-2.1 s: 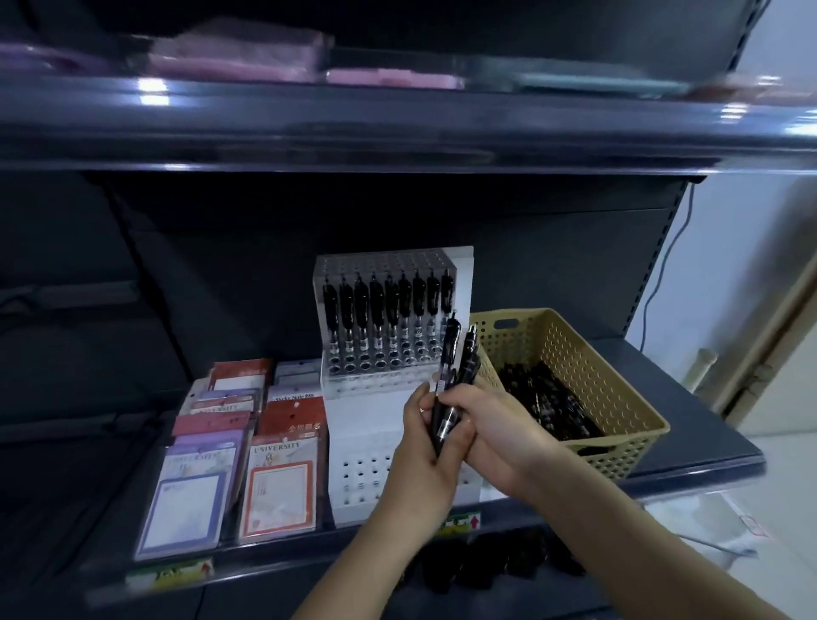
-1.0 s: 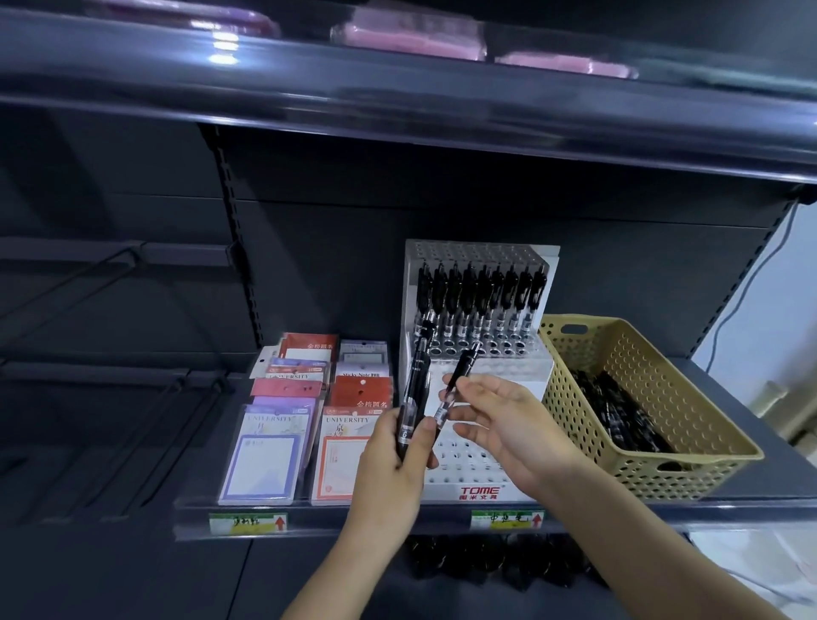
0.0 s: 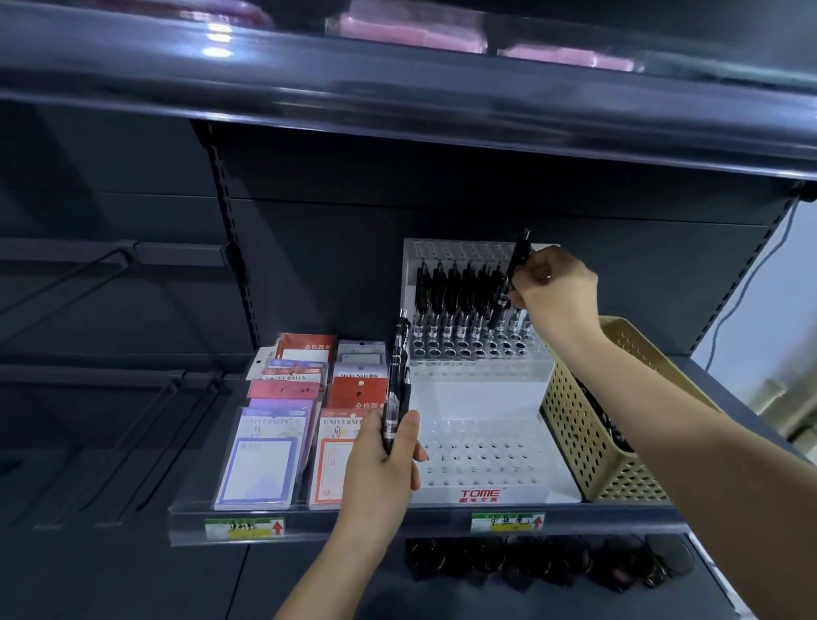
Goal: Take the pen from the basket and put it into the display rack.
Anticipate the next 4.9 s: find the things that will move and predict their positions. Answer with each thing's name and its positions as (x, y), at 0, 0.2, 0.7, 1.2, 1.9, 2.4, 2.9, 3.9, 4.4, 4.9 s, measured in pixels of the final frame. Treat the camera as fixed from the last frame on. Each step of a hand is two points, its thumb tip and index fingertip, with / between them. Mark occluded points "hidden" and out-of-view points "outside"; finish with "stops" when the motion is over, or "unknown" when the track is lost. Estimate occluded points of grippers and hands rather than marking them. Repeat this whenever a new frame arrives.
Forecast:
black retractable pen: (511, 279) (502, 297) (498, 301) stops
black retractable pen: hidden hidden (405, 398) (416, 393) (459, 409) (435, 422) (453, 403) (519, 286) (515, 302) (511, 302)
black retractable pen: (397, 371) (396, 369) (403, 362) (415, 361) (440, 381) (412, 372) (353, 377) (399, 374) (409, 373) (447, 378)
black retractable pen: (389, 403) (387, 402) (388, 391) (390, 389) (410, 402) (390, 397) (361, 401) (377, 399) (388, 396) (413, 399)
left hand: (411, 410)/(414, 428) (409, 409)/(412, 428) (408, 404)/(417, 423) (412, 409)/(428, 406) (435, 415)/(445, 422) (431, 409)/(428, 433) (396, 402)/(400, 405) (393, 401)/(416, 414) (405, 401)/(427, 416) (445, 407)/(451, 419)
right hand: (524, 271)/(520, 274) (510, 286)/(509, 294) (508, 295)/(507, 303) (516, 313)/(504, 313) (461, 387)/(457, 390) (437, 418)/(419, 414) (489, 410)/(486, 391) (530, 260)/(529, 269) (516, 295)/(516, 303) (455, 356)/(458, 364)

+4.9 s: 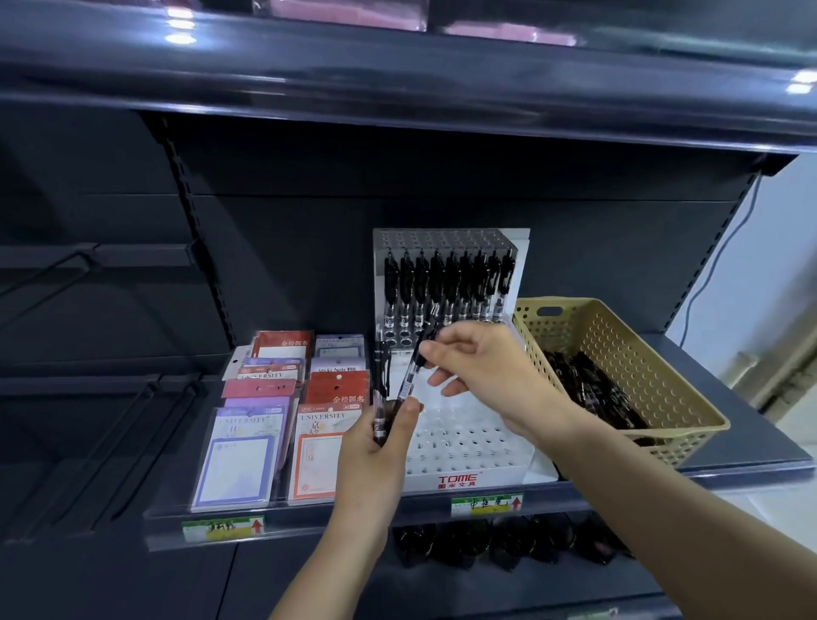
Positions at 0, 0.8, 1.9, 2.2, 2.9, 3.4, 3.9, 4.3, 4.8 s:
black retractable pen: (414, 367) (510, 268) (493, 289) (493, 289) (493, 289) (493, 289) (493, 289) hidden hidden
black retractable pen: (380, 390) (393, 375) (416, 377) (438, 383) (519, 267) (510, 287) stops
left hand: (412, 396)/(420, 408) (384, 387)/(422, 405) (404, 398)/(436, 399) (425, 402)/(457, 414) (419, 412)/(435, 407) (414, 414)/(429, 409) (462, 409)/(476, 405) (565, 406)/(557, 393) (567, 387)/(548, 373)
right hand: (421, 345)/(425, 353) (525, 247)/(519, 258) (441, 359)/(431, 360) (439, 371)/(443, 378) (532, 248)/(534, 253) (516, 279)/(517, 288) (584, 336)/(579, 342) (625, 412)/(619, 421) (631, 422)/(670, 453)

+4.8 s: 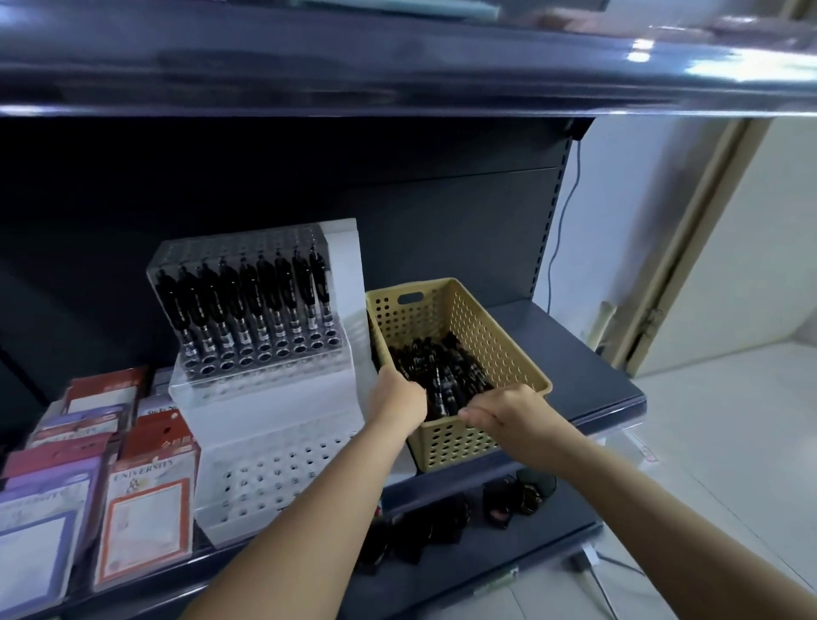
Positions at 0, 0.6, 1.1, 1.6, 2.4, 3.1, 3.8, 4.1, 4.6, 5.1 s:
black retractable pen: hidden hidden hidden hidden (484, 308) (292, 389) (102, 455) (95, 454) (61, 437) (68, 403)
black retractable pen: hidden hidden hidden hidden (481, 306) (297, 386) (115, 446) (100, 442) (60, 432) (32, 445)
black retractable pen: hidden hidden hidden hidden (477, 306) (291, 384) (103, 447) (87, 446) (44, 440) (22, 450)
black retractable pen: hidden hidden hidden hidden (472, 309) (285, 383) (90, 450) (75, 450) (34, 443) (15, 453)
left hand: (407, 379)/(393, 366) (416, 408)/(402, 375) (413, 408)/(396, 370) (412, 406)/(394, 370) (402, 355)/(408, 368) (315, 415)/(285, 362) (145, 485)/(132, 448) (121, 484)/(118, 470) (80, 460)/(99, 461) (62, 464)/(84, 461)
right hand: (456, 406)/(492, 429) (444, 390)/(471, 353) (421, 396)/(456, 361) (448, 376)/(457, 364) (460, 304)/(473, 291) (255, 375)/(254, 399) (100, 380)/(139, 382) (143, 363)/(112, 372) (99, 407)/(95, 402) (122, 362)/(121, 366)

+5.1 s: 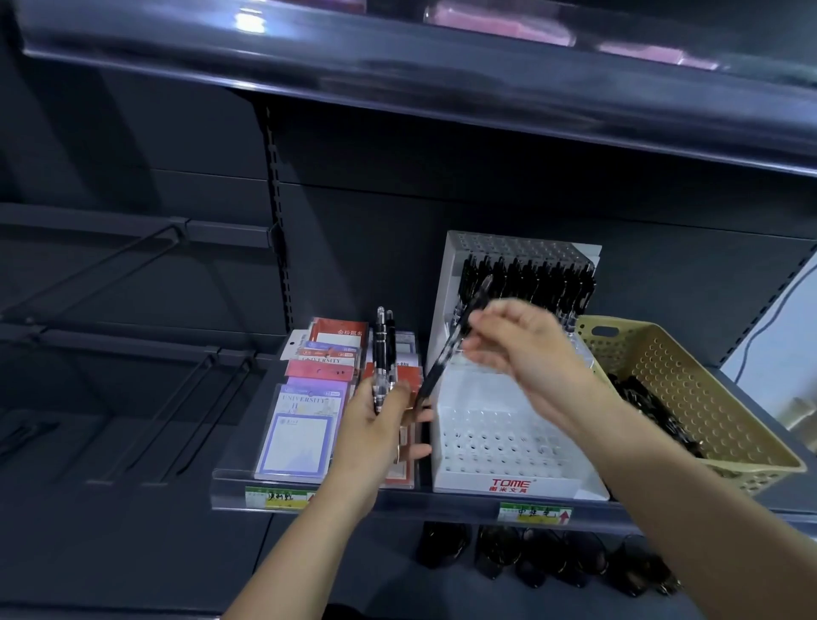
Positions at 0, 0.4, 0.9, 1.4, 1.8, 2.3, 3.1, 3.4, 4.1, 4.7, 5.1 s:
black retractable pen: (454, 339) (484, 272) (467, 305) (466, 296) stops
black retractable pen: (389, 360) (383, 357) (384, 354) (398, 355) (440, 380) (487, 323) (498, 274) (490, 292) (481, 296) stops
black retractable pen: (383, 362) (376, 360) (361, 362) (373, 360) (404, 364) (381, 374) (383, 367) (387, 367) (417, 368) (511, 309) (511, 282)
black retractable pen: (379, 362) (371, 359) (353, 361) (367, 359) (400, 364) (377, 374) (372, 362) (377, 362) (405, 364) (412, 368) (404, 368)
left hand: (407, 381)/(416, 384) (393, 374)/(393, 379) (381, 366)/(380, 381) (394, 366)/(393, 388) (428, 381)/(427, 389) (407, 384)/(409, 399) (375, 375)/(396, 399) (377, 374)/(403, 397) (409, 379)/(427, 407) (407, 384)/(432, 405) (400, 385)/(422, 406)
right hand: (471, 319)/(472, 323) (493, 254)/(496, 257) (473, 292)/(476, 295) (477, 295)/(486, 289) (450, 357)/(442, 356) (506, 298)/(508, 294) (504, 253)/(510, 258) (496, 275)/(499, 279) (466, 341)/(460, 341) (530, 290)/(526, 291) (526, 268)/(524, 271)

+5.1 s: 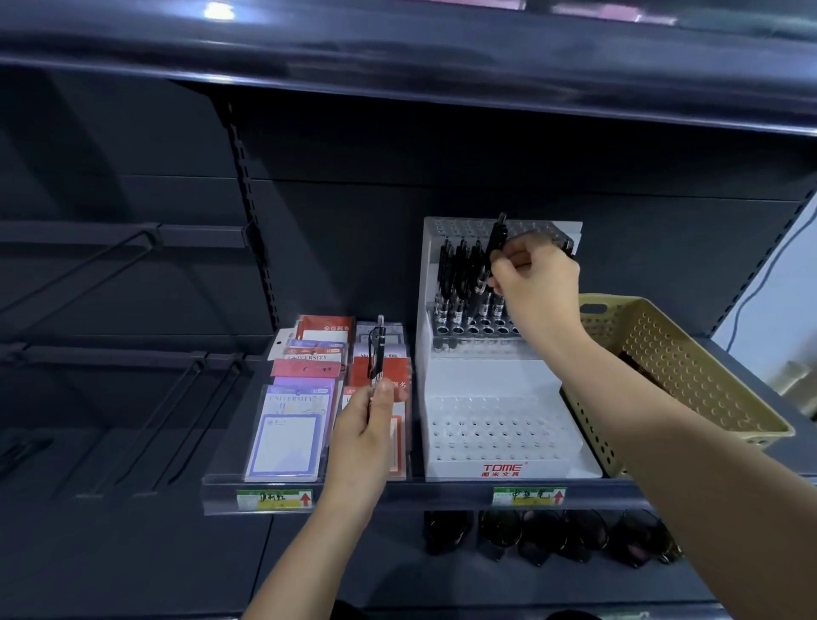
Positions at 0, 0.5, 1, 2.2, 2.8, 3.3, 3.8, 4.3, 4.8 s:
black retractable pen: (489, 266) (479, 286) (476, 282) (476, 282) (476, 282) (476, 282) hidden hidden hidden
black retractable pen: (378, 362) (383, 364) (429, 366) (497, 288) (498, 287) (508, 283) hidden hidden hidden
left hand: (380, 378)/(404, 398) (375, 381)/(407, 392) (428, 388)/(434, 386) (426, 394)/(433, 384) (458, 361)/(462, 350) (520, 369)/(525, 359) (652, 376)/(607, 355) (608, 385)/(611, 373) (633, 401)/(619, 370)
right hand: (502, 250)/(500, 253) (485, 281)/(484, 288) (433, 353)/(439, 355) (499, 281)/(500, 287) (499, 287)/(502, 298) (578, 323)/(576, 329) (698, 363)/(691, 368) (699, 366)/(693, 366) (663, 379)/(681, 382)

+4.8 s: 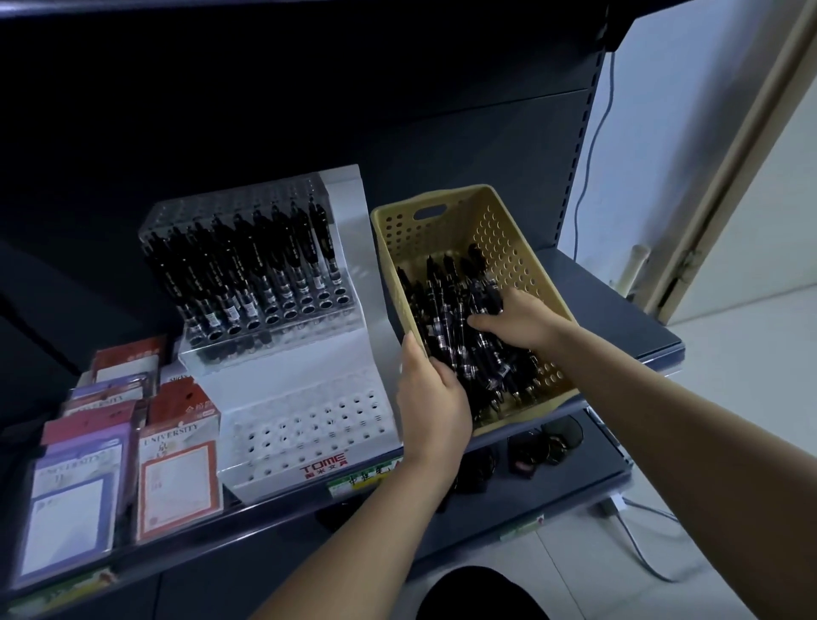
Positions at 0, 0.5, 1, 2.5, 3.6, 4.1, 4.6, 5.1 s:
bunch of black pens: hidden (478, 328) (474, 303) (317, 290) (157, 419) (74, 453) (61, 459) (49, 449)
left hand: (430, 354)/(418, 322) (430, 355)/(414, 321) (425, 351)/(407, 318) (284, 285)/(294, 260) (154, 386)/(214, 370) (78, 406)/(116, 386) (56, 407)/(67, 409) (54, 394)/(75, 398)
right hand: (470, 316)/(498, 311) (443, 337)/(488, 304) (461, 295)/(488, 288) (287, 283)/(308, 292) (143, 402)/(168, 318) (60, 441)/(84, 348) (15, 469)/(47, 365) (73, 439)/(94, 427)

